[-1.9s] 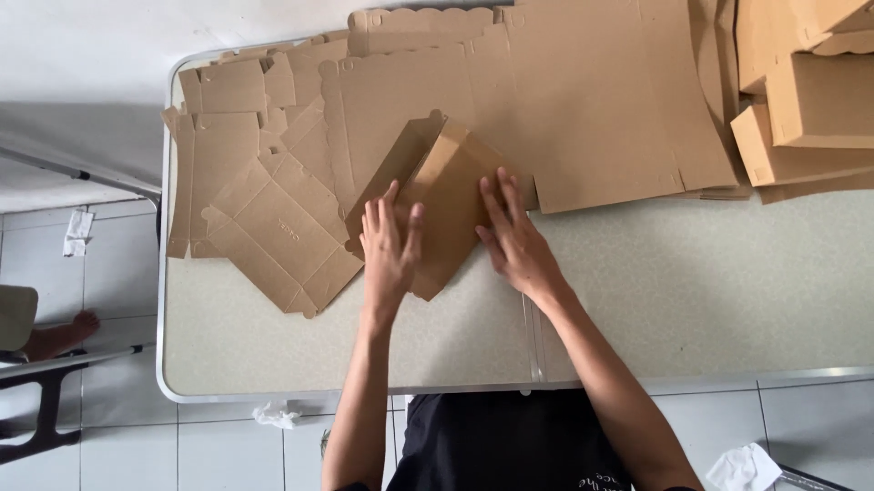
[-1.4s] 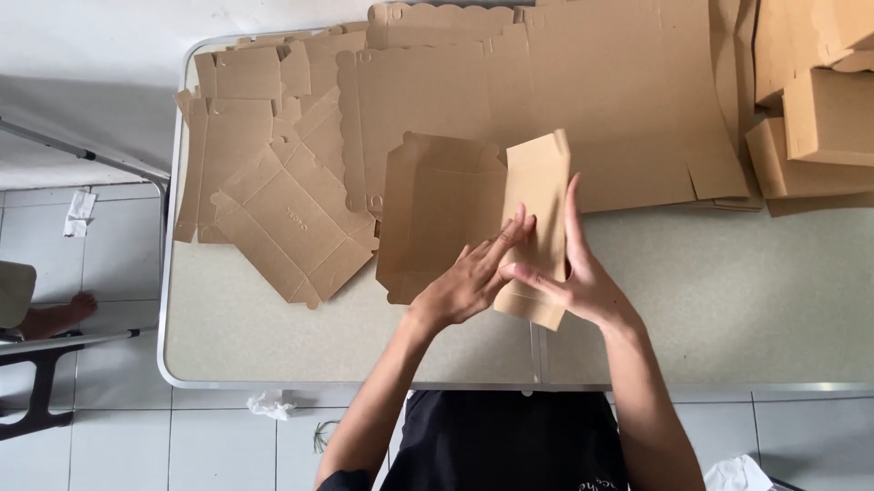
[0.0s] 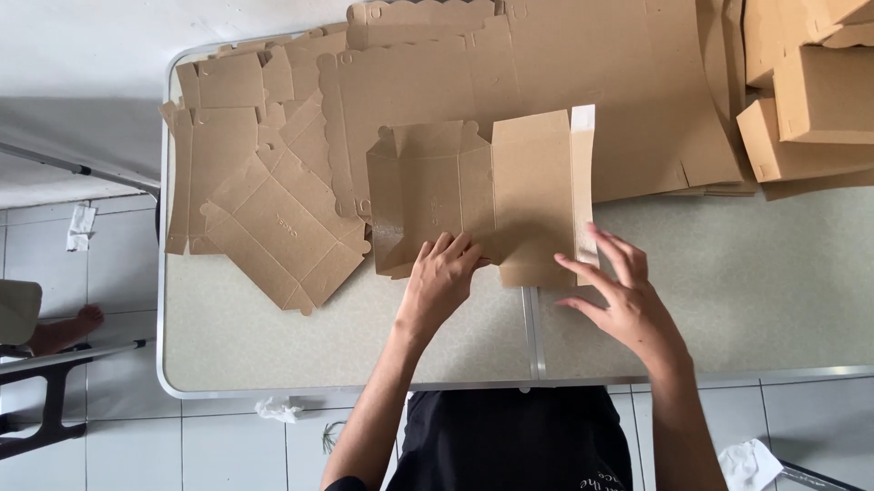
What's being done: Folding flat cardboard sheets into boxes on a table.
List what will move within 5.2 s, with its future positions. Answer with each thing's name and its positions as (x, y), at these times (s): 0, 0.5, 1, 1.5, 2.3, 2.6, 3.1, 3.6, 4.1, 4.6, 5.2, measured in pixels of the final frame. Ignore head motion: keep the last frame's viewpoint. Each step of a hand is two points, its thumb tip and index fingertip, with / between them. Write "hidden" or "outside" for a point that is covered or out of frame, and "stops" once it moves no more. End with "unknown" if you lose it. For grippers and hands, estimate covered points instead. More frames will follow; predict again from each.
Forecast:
brown cardboard box blank with hinged lid: (485, 198) (484, 196) (486, 190) (504, 198) (497, 186) (472, 183) (464, 183) (468, 181) (510, 177) (515, 164) (511, 163)
left hand: (485, 262)/(473, 264) (491, 284)/(474, 258) (443, 252)/(383, 216) (483, 277)/(436, 210) (416, 251)/(396, 226) (376, 246)/(351, 219) (502, 290)/(499, 258) (491, 262)/(489, 264) (425, 259)/(427, 256) (452, 256)/(449, 259) (456, 260)/(460, 248)
right hand: (565, 306)/(559, 260) (545, 261)/(549, 263) (556, 258)/(558, 262) (546, 270)/(551, 272) (562, 264)/(574, 240) (566, 276)/(557, 259) (567, 259)/(559, 260) (565, 259)/(562, 257) (640, 226)/(650, 210) (578, 244)/(643, 196) (520, 261)/(529, 235)

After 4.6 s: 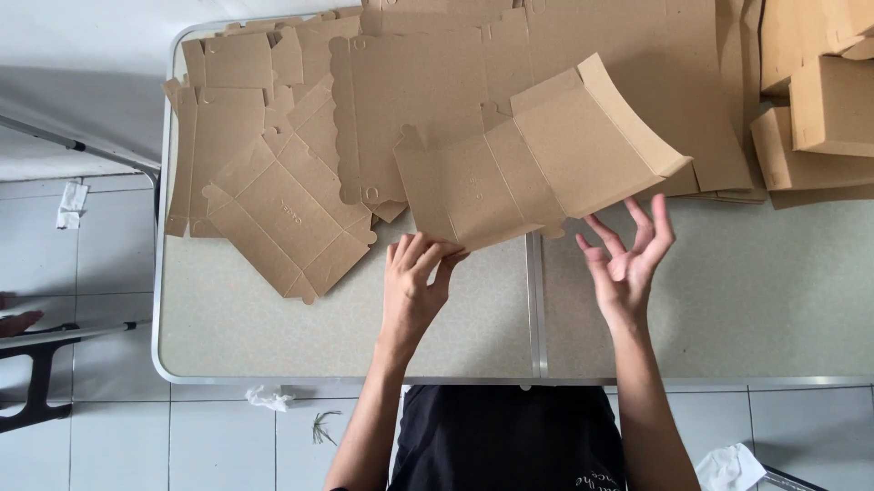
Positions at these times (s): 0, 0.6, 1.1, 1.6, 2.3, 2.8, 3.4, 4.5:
brown cardboard box blank with hinged lid: (533, 161) (528, 160) (532, 158) (544, 158) (538, 159) (521, 159) (505, 162) (517, 147)
left hand: (463, 252)/(461, 254) (468, 255)/(473, 243) (485, 254)/(486, 249) (509, 262)/(514, 261) (510, 270)/(512, 278) (506, 274)/(516, 282) (512, 268)/(520, 278) (506, 265)/(513, 264)
right hand: (591, 245)/(660, 199) (531, 260)/(541, 234) (544, 243)/(541, 237) (538, 261)/(580, 246) (526, 269)/(554, 235) (537, 265)/(546, 234) (537, 264)/(542, 234) (529, 261)/(530, 232)

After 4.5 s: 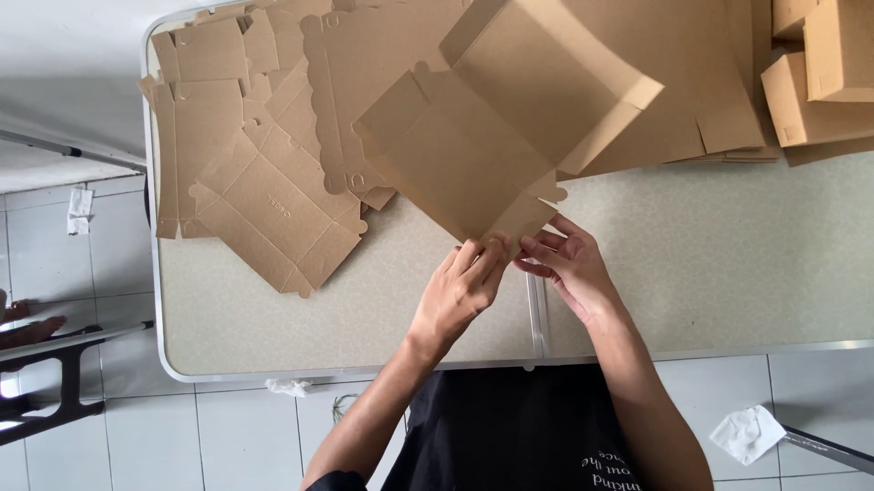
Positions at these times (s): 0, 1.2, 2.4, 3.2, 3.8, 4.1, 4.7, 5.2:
brown cardboard box blank with hinged lid: (501, 120) (480, 128) (471, 128) (463, 119) (495, 131) (520, 134) (536, 137) (556, 156)
left hand: (496, 248)/(504, 246) (496, 259)/(497, 257) (478, 261)/(485, 266) (461, 238)/(476, 233) (462, 246)/(458, 245) (491, 261)/(472, 225) (474, 222)/(471, 231) (486, 219)/(479, 220)
right hand: (522, 241)/(524, 210) (500, 247)/(501, 228) (493, 250)/(488, 233) (511, 228)/(498, 223) (487, 222)/(489, 220) (492, 210)/(493, 211) (498, 223)/(501, 223) (507, 226)/(503, 225)

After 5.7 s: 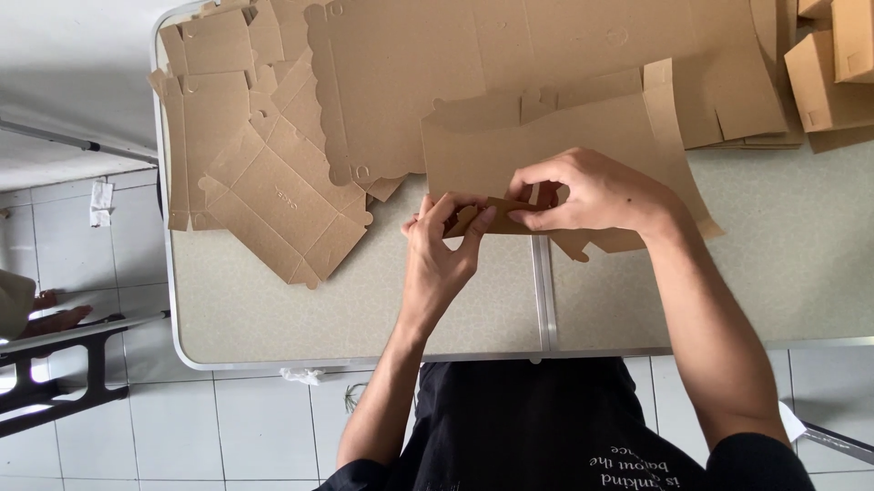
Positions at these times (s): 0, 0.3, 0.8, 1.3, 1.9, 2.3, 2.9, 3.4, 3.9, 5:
brown cardboard box blank with hinged lid: (563, 150) (559, 147) (557, 148) (563, 150) (555, 158) (547, 125) (495, 137) (453, 123) stops
left hand: (495, 210)/(487, 209) (490, 210)/(485, 209) (496, 223)/(484, 213) (493, 227)/(480, 215) (475, 229)/(475, 221) (479, 236)/(504, 229) (501, 244)/(509, 240) (491, 247)/(507, 258) (468, 251)/(487, 256) (469, 247)/(485, 257)
right hand: (517, 226)/(510, 216) (517, 227)/(503, 215) (515, 218)/(496, 210) (521, 232)/(510, 226) (529, 240)/(520, 227) (535, 243)/(525, 236) (540, 229)/(537, 237) (538, 223)/(528, 213) (513, 230)/(530, 211) (516, 228)/(529, 203)

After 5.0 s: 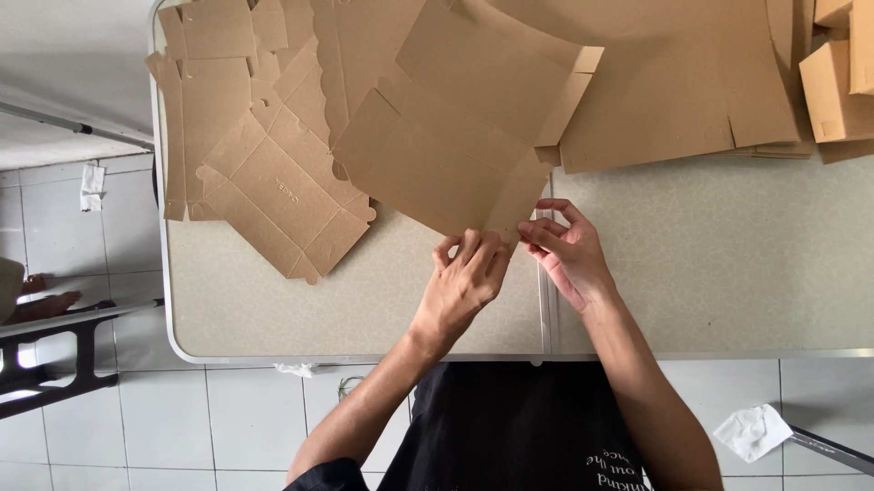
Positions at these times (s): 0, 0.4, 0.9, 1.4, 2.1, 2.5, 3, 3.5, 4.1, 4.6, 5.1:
brown cardboard box blank with hinged lid: (462, 116) (469, 109) (475, 109) (465, 125) (480, 124) (487, 124) (503, 116) (519, 123) stops
left hand: (476, 248)/(492, 259) (470, 246)/(490, 251) (480, 242)/(499, 245) (477, 249)/(501, 244) (484, 247)/(495, 238) (486, 241)/(495, 232) (495, 240)/(505, 233) (487, 228)/(493, 229) (495, 229)/(497, 231) (488, 231)/(481, 223) (488, 226)/(497, 218)
right hand: (523, 230)/(537, 205) (521, 230)/(538, 201) (525, 231)/(539, 207) (526, 232)/(537, 211) (528, 235)/(545, 183) (521, 217)/(507, 229) (518, 217)/(510, 229) (510, 221)/(509, 228) (512, 217)/(505, 224) (515, 214)/(507, 218) (509, 221)/(511, 210)

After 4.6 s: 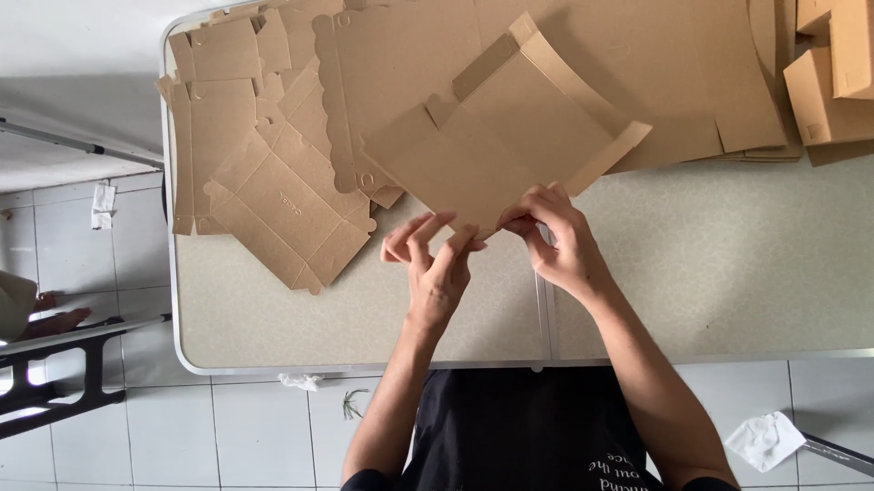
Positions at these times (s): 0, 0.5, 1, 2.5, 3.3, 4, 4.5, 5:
brown cardboard box blank with hinged lid: (505, 134) (506, 135) (499, 126) (532, 122) (536, 126) (568, 230) (565, 233) (567, 239)
left hand: (483, 238)/(475, 230) (481, 233)/(490, 225) (487, 250)/(474, 246) (475, 225)/(475, 230) (471, 236)/(477, 235) (479, 280)/(469, 288) (451, 189)/(442, 173) (473, 185)/(481, 170)
right hand: (507, 221)/(500, 225) (502, 228)/(503, 217) (502, 229)/(500, 221) (500, 222)/(503, 218) (525, 234)/(505, 233) (527, 180)/(523, 135) (503, 171)/(499, 137) (502, 141)/(497, 145)

